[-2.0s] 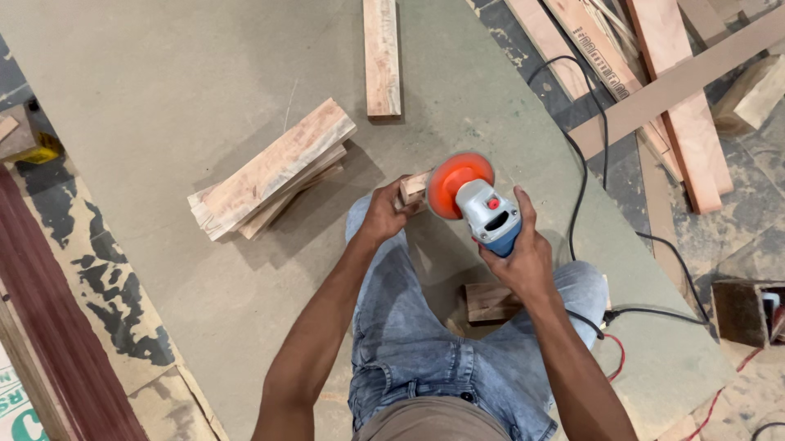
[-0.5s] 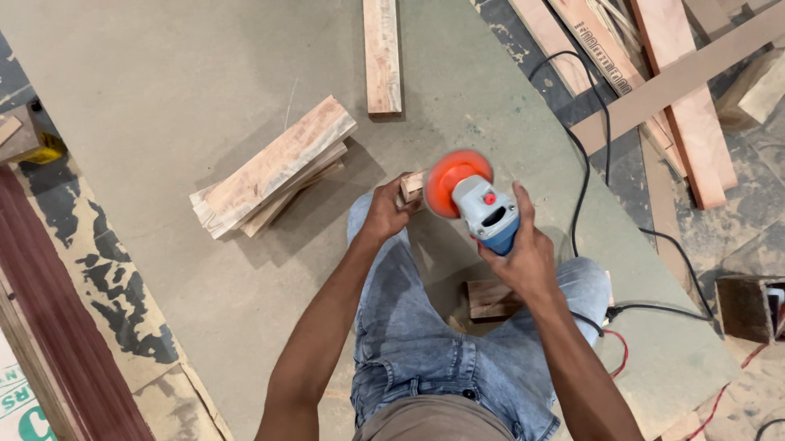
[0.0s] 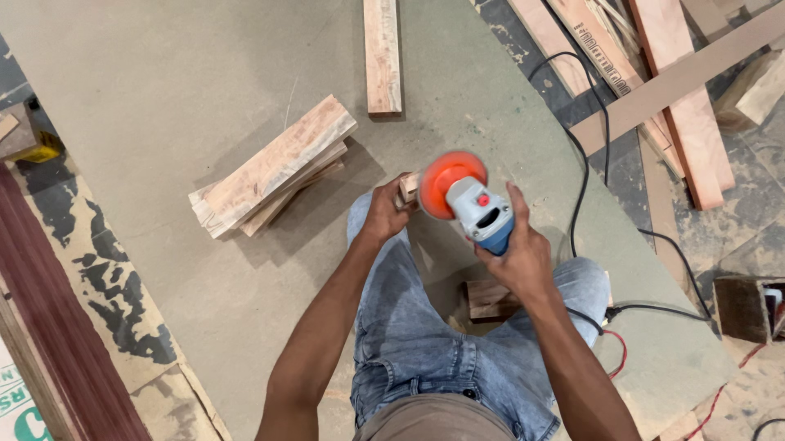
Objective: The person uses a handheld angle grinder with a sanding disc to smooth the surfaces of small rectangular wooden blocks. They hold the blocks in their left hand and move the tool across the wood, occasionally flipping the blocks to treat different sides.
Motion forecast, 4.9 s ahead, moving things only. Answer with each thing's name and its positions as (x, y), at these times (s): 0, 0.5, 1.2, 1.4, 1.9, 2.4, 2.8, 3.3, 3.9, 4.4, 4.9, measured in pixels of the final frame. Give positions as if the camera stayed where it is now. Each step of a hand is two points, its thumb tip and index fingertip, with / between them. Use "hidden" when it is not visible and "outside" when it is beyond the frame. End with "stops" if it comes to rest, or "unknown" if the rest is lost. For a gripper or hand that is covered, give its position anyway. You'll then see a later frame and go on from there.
blue angle grinder with orange disc: (483, 214) (516, 205) (504, 209) (541, 198) (490, 214) (505, 210) (492, 213) (507, 209) (513, 203) (478, 216) (585, 192)
pinkish wooden block: (413, 190) (427, 187) (424, 190) (430, 186) (418, 193) (424, 191) (418, 192) (422, 189) (424, 187) (409, 190) (431, 173)
left hand: (415, 206)/(417, 176) (418, 205)/(417, 177) (419, 205)/(420, 178) (418, 207)/(418, 178) (419, 208)/(420, 180) (419, 208)/(421, 182) (419, 206)/(420, 177) (417, 207)/(416, 180) (418, 204)/(415, 177) (410, 208)/(417, 178) (430, 186)/(420, 152)
right hand: (477, 247)/(518, 184) (500, 234)/(551, 177) (490, 241)/(535, 180) (515, 222)/(573, 170) (482, 245)/(525, 181) (490, 241)/(534, 180) (483, 243)/(525, 181) (493, 238)/(538, 179) (498, 234)/(544, 174) (476, 246)/(510, 183) (553, 212)/(622, 170)

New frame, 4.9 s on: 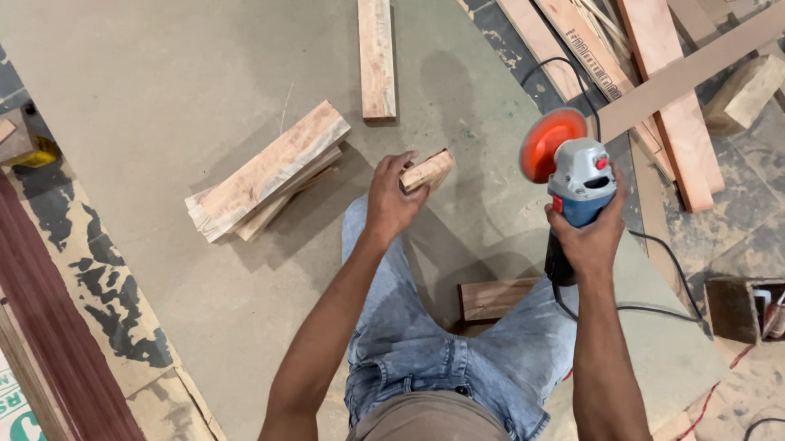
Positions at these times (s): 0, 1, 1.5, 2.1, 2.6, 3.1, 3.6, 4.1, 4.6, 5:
blue angle grinder with orange disc: (579, 190) (526, 219) (489, 229) (512, 221) (503, 222) (486, 231) (509, 219) (508, 222) (495, 227) (512, 218)
left hand: (425, 185)/(415, 151) (418, 139)/(424, 153) (420, 141)/(426, 154) (420, 140)/(424, 155) (418, 144)/(424, 157) (418, 146)/(424, 158) (420, 144)/(425, 158) (413, 143)/(420, 158) stops
right hand: (548, 210)/(615, 168) (506, 245)/(553, 191) (481, 253)/(515, 195) (493, 247)/(537, 191) (491, 250)/(530, 193) (483, 260)/(512, 198) (494, 247)/(535, 188) (490, 246)/(536, 195) (480, 248)/(520, 194) (495, 241)/(536, 188)

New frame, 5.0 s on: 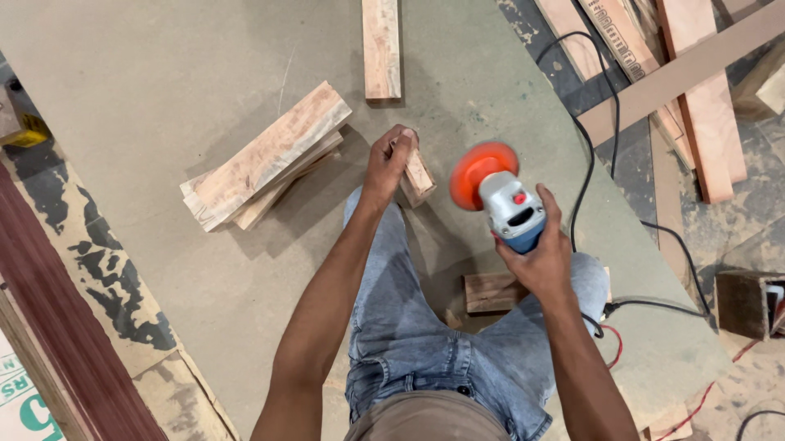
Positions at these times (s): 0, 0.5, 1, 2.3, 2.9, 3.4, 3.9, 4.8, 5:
blue angle grinder with orange disc: (515, 214) (496, 222) (507, 217) (584, 201) (528, 224) (489, 241) (498, 235) (495, 237) (515, 223)
left hand: (409, 132)/(416, 148) (410, 133)/(418, 146) (411, 133)/(418, 147) (425, 152)/(402, 138) (410, 135)/(417, 156) (416, 140)/(421, 158) stops
right hand: (496, 238)/(542, 184) (483, 246)/(523, 187) (491, 242)/(534, 184) (548, 219)/(617, 179) (503, 249)/(557, 195) (479, 267)/(517, 207) (485, 260)/(525, 200) (487, 264)/(522, 199) (499, 252)/(542, 190)

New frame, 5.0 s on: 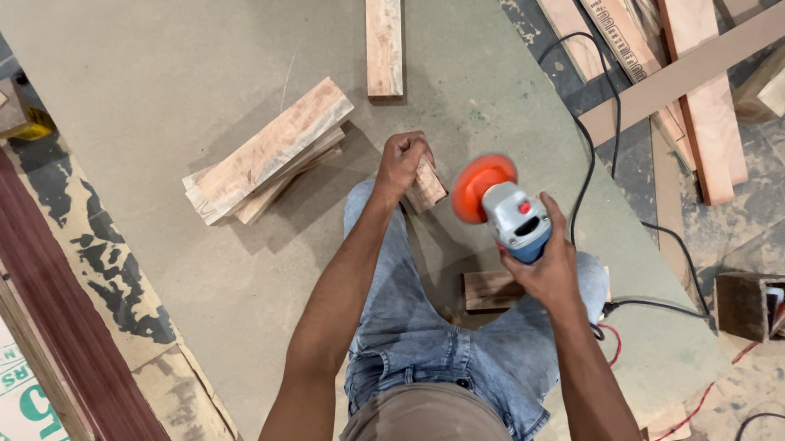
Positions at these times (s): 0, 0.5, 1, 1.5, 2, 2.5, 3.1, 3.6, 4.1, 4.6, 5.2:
blue angle grinder with orange disc: (520, 224) (498, 236) (515, 223) (524, 223) (517, 224) (533, 215) (506, 227) (596, 218) (601, 184) (581, 149) (600, 180)
pinkish wooden block: (424, 183) (423, 178) (423, 181) (424, 182) (424, 182) (424, 184) (421, 185) (420, 188) (395, 95) (377, 15) (388, 26)
wooden block with grey-streaked edge: (273, 145) (273, 145) (273, 145) (273, 145) (273, 145) (273, 145) (273, 145) (273, 145) (273, 145) (273, 145) (346, 104)
left hand: (422, 143)/(428, 161) (423, 143)/(428, 162) (423, 142)/(427, 160) (422, 143)/(426, 161) (420, 143)/(425, 160) (421, 144)/(426, 161) (419, 144)/(426, 162) (433, 229)/(374, 178) (424, 117)/(369, 108) (388, 76)/(353, 45) (365, 145)/(316, 79)
right hand: (502, 253)/(548, 192) (490, 264)/(524, 199) (501, 253)/(543, 192) (506, 252)/(552, 191) (504, 254)/(544, 191) (509, 248)/(563, 187) (497, 259)/(536, 190) (566, 236)/(627, 194) (577, 195)/(614, 170) (559, 159)/(583, 142) (578, 198)/(590, 182)

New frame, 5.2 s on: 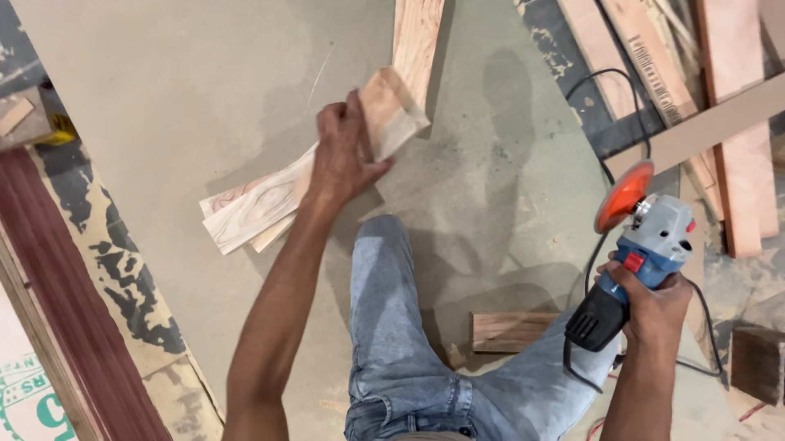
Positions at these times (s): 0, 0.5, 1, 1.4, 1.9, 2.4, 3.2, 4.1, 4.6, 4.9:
blue angle grinder with orange disc: (643, 254) outside (726, 256) (693, 273) (673, 267) (634, 258) (500, 251) (512, 250) (592, 257) (557, 258)
wooden block with grey-streaked edge: (378, 123) (455, 192) (472, 179) (479, 211) (464, 224) (457, 222) (425, 229) (436, 220) (459, 221) (453, 220)
left hand: (391, 167)/(349, 90) (458, 227)/(454, 156) (467, 200)/(457, 155) (464, 214)/(497, 187) (446, 233)/(483, 210) (443, 235)/(441, 208) stops
right hand: (614, 268)/(630, 251) (784, 245)/outside (733, 263)/(706, 238) (736, 294)/(676, 256) (718, 278)/(662, 243) (602, 284)/(630, 253) (515, 304)/(550, 258) (524, 304)/(563, 263) (578, 301)/(634, 272) (555, 307)/(601, 274)

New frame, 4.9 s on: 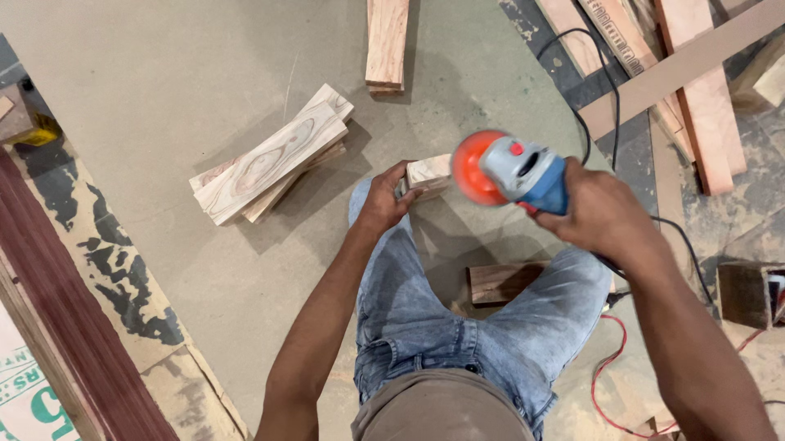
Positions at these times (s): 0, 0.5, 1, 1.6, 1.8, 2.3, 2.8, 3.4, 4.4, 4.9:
blue angle grinder with orange disc: (530, 175) (547, 167) (494, 167) (618, 120) (583, 127) (560, 136) (482, 196) (465, 198) (492, 195) (535, 182)
wooden block with grey-streaked edge: (434, 174) (438, 172) (418, 172) (425, 164) (421, 162) (417, 159) (414, 156) (403, 163) (419, 167) (428, 163)
left hand: (423, 193)/(420, 167) (426, 188)/(419, 166) (420, 188)/(418, 163) (417, 183)/(413, 157) (411, 182)/(408, 157) (413, 178)/(404, 156) (413, 176)/(407, 150) (408, 180)/(408, 147) (416, 183)/(413, 160) (415, 181)/(415, 158)
right hand: (538, 218)/(571, 179) (548, 210)/(585, 170) (514, 210)/(537, 165) (577, 138)/(619, 115) (547, 138)/(598, 116) (525, 153)/(568, 122) (464, 219)/(501, 187) (457, 225)/(498, 165) (479, 224)/(525, 167) (509, 205)/(565, 159)

